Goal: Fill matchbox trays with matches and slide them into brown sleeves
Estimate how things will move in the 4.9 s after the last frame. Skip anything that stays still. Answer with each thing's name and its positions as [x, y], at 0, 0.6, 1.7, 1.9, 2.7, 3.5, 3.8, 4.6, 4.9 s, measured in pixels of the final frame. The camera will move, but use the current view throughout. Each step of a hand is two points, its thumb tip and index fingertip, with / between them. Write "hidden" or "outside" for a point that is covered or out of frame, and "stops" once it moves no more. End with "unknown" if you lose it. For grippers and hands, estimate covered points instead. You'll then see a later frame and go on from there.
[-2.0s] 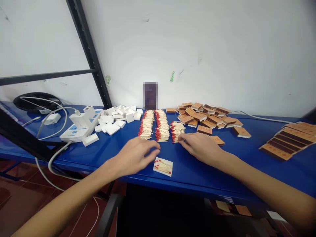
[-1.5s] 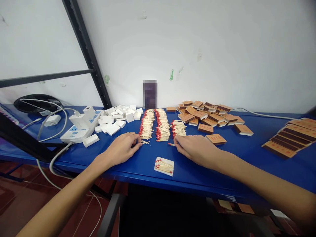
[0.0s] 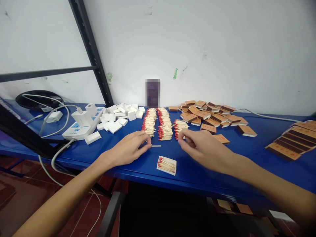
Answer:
left hand: [152, 145]/[150, 149] [150, 141]/[147, 145] [162, 138]/[159, 139] [162, 138]/[158, 140] [164, 157]/[163, 156] [161, 140]/[159, 140] [160, 139]/[157, 139] [152, 150]/[149, 153] [157, 161]/[155, 164]
right hand: [179, 141]/[181, 146] [185, 138]/[185, 140] [185, 141]/[185, 143] [185, 140]/[187, 144] [185, 141]/[186, 145] [186, 143]/[186, 144] [184, 145]/[185, 148] [174, 170]/[176, 169] [174, 170]/[175, 170]

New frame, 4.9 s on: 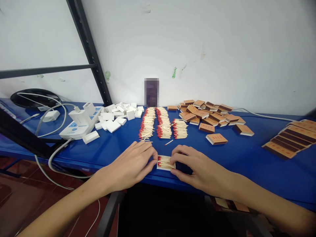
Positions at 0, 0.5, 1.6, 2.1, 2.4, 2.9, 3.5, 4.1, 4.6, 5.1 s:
red-tipped match: [169, 142] [169, 142] [164, 154] hidden hidden hidden hidden hidden hidden hidden
red-tipped match: hidden hidden hidden hidden hidden [165, 140] [164, 149] hidden hidden hidden
red-tipped match: hidden hidden hidden hidden hidden hidden [147, 139] [163, 153] hidden hidden
left hand: [156, 160]/[153, 164] [147, 141]/[144, 139] [146, 137]/[143, 141] [156, 147]/[152, 148] [143, 144]/[141, 147] [162, 156]/[160, 159] [144, 140]/[141, 142] [156, 152]/[153, 155] [146, 142]/[144, 142] [143, 139]/[141, 141]
right hand: [173, 169]/[173, 169] [178, 150]/[171, 146] [170, 154]/[173, 158] [176, 146]/[177, 150] [175, 142]/[173, 142] [171, 137]/[171, 139] [174, 151]/[177, 155] [171, 144]/[168, 146] [173, 145]/[176, 149] [172, 143]/[172, 144]

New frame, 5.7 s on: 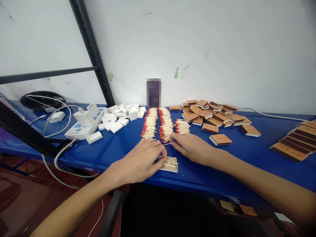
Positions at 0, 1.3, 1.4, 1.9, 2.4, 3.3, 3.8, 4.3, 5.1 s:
white matchbox tray: [169, 165] [169, 165] [169, 165] [168, 163] [169, 158] [169, 162] stops
red-tipped match: hidden hidden hidden hidden hidden hidden [150, 142] [153, 147] [155, 148]
red-tipped match: hidden hidden hidden hidden hidden hidden hidden [167, 143] [169, 150]
left hand: [165, 157]/[163, 161] [161, 156]/[159, 157] [165, 161]/[164, 161] [168, 170]/[162, 159] [153, 152]/[155, 151] [160, 168]/[166, 161] [148, 142]/[148, 140] [149, 144]/[147, 146] [151, 146]/[147, 149]
right hand: [171, 143]/[173, 145] [172, 142]/[173, 146] [172, 144]/[174, 147] [171, 159]/[171, 157] [174, 167]/[171, 159] [174, 159]/[174, 159] [173, 141]/[171, 142] [172, 142]/[173, 146] [175, 153]/[177, 155]

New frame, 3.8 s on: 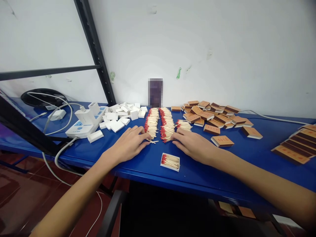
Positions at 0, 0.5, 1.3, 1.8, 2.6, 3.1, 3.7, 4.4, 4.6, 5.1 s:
red-tipped match: [152, 142] [154, 146] [156, 147] [175, 160] hidden hidden hidden hidden hidden hidden
red-tipped match: hidden [168, 143] [171, 150] hidden hidden hidden hidden hidden hidden hidden
left hand: [149, 142]/[150, 140] [150, 143]/[148, 146] [153, 145]/[149, 149] [170, 156]/[168, 157] [147, 142]/[144, 145] [166, 161]/[163, 162] [166, 171]/[163, 155] [167, 169]/[168, 159] [166, 169]/[175, 155] [164, 169]/[176, 158]
right hand: [175, 141]/[173, 143] [174, 142]/[174, 146] [177, 153]/[179, 155] [183, 146]/[190, 154] [180, 162]/[184, 166] [178, 173]/[173, 157] [180, 167]/[179, 170] [184, 177]/[172, 165] [196, 165]/[186, 146] [224, 151]/[211, 141]

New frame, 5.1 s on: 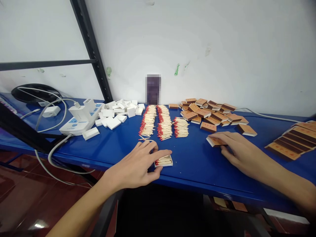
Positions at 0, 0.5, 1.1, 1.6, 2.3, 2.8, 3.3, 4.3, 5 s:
brown matchbox sleeve: [217, 140] [189, 161] [181, 162] [178, 165] [278, 139] [284, 146] [280, 150] stops
white matchbox tray: [114, 123] [114, 123] [114, 123] [114, 123] [114, 123] [114, 123] [113, 122] [159, 157] [159, 157]
brown matchbox sleeve: [208, 128] [208, 128] [208, 128] [208, 128] [208, 128] [208, 128] [208, 128] [211, 132] [211, 136]
left hand: [160, 166]/[172, 155] [160, 168]/[172, 153] [161, 169]/[169, 157] [164, 174]/[169, 152] [162, 165]/[167, 157] [153, 154]/[154, 150] [116, 126]/[113, 118] [148, 137]/[148, 141] [146, 141]/[144, 143]
right hand: [219, 148]/[207, 138] [191, 167]/[180, 156] [181, 168]/[177, 159] [179, 171]/[174, 161] [269, 144]/[268, 135] [282, 150]/[283, 149] [269, 151]/[270, 144] [199, 148]/[191, 141] [169, 141]/[169, 144]

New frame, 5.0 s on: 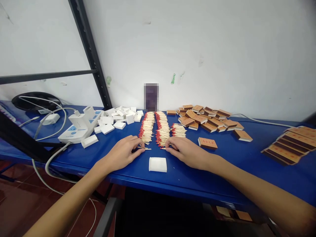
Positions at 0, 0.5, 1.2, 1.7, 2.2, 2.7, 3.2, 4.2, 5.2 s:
red-tipped match: [164, 149] [166, 153] [160, 162] [160, 162] hidden hidden hidden hidden hidden
left hand: [145, 148]/[143, 150] [142, 147]/[140, 150] [143, 149]/[143, 147] [147, 152]/[144, 156] [144, 148]/[143, 150] [157, 158]/[156, 160] [146, 145]/[145, 145] [143, 142]/[144, 142] [143, 142]/[142, 144]

